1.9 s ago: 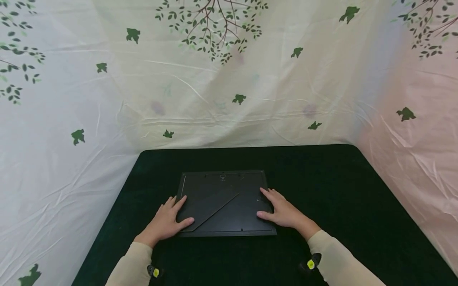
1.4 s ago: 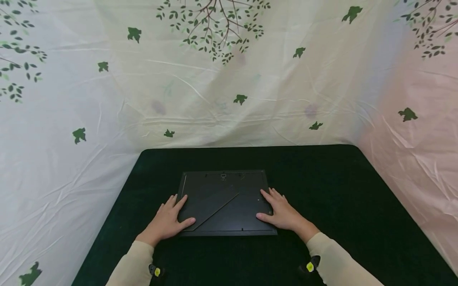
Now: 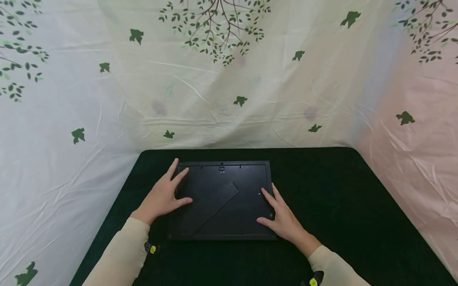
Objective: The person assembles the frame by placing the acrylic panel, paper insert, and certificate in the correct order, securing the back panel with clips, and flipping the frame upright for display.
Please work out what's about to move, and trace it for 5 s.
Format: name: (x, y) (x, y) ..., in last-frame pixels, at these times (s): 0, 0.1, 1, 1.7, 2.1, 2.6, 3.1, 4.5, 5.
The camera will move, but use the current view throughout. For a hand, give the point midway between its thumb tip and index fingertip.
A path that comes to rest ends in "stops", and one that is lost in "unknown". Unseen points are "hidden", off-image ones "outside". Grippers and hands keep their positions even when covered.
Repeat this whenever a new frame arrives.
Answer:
black picture frame with certificate: (223, 199) (223, 199) (226, 195) (248, 182) (250, 183) (248, 182) (246, 182) stops
left hand: (190, 185) (189, 180) (190, 173) (209, 163) (211, 164) unknown
right hand: (260, 203) (260, 203) (266, 200) (285, 188) (287, 188) (283, 164) (274, 160) (276, 165) (276, 165)

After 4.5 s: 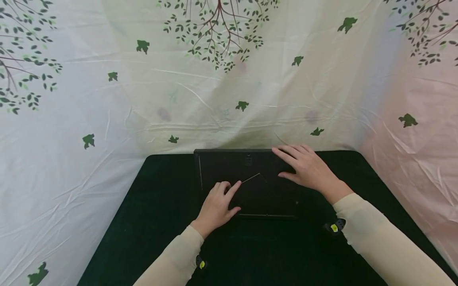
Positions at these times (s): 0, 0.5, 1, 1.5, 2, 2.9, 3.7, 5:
black picture frame with certificate: (248, 184) (248, 184) (248, 185) (247, 174) (246, 167) (249, 171) (251, 166) (249, 159)
left hand: (242, 195) (241, 195) (241, 198) (240, 189) (238, 187) (235, 192) (235, 187) (234, 173)
right hand: (277, 164) (277, 165) (278, 167) (279, 159) (273, 157) (276, 170) (272, 171) (251, 170)

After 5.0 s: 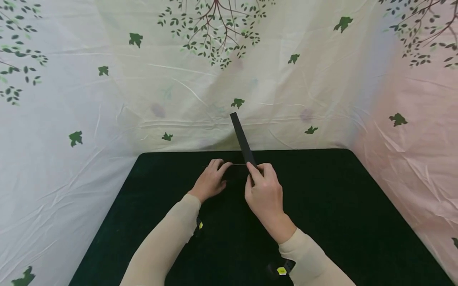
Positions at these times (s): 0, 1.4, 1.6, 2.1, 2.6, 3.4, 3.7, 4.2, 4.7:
black picture frame with certificate: (246, 157) (250, 167) (249, 167) (242, 167) (238, 168) (249, 170) stops
left hand: (230, 171) (258, 180) (256, 179) (235, 176) (221, 174) (218, 169) (217, 166) (212, 161) (208, 152)
right hand: (249, 168) (280, 180) (280, 180) (281, 180) (283, 177) (292, 170) (295, 160) (293, 140) (289, 140)

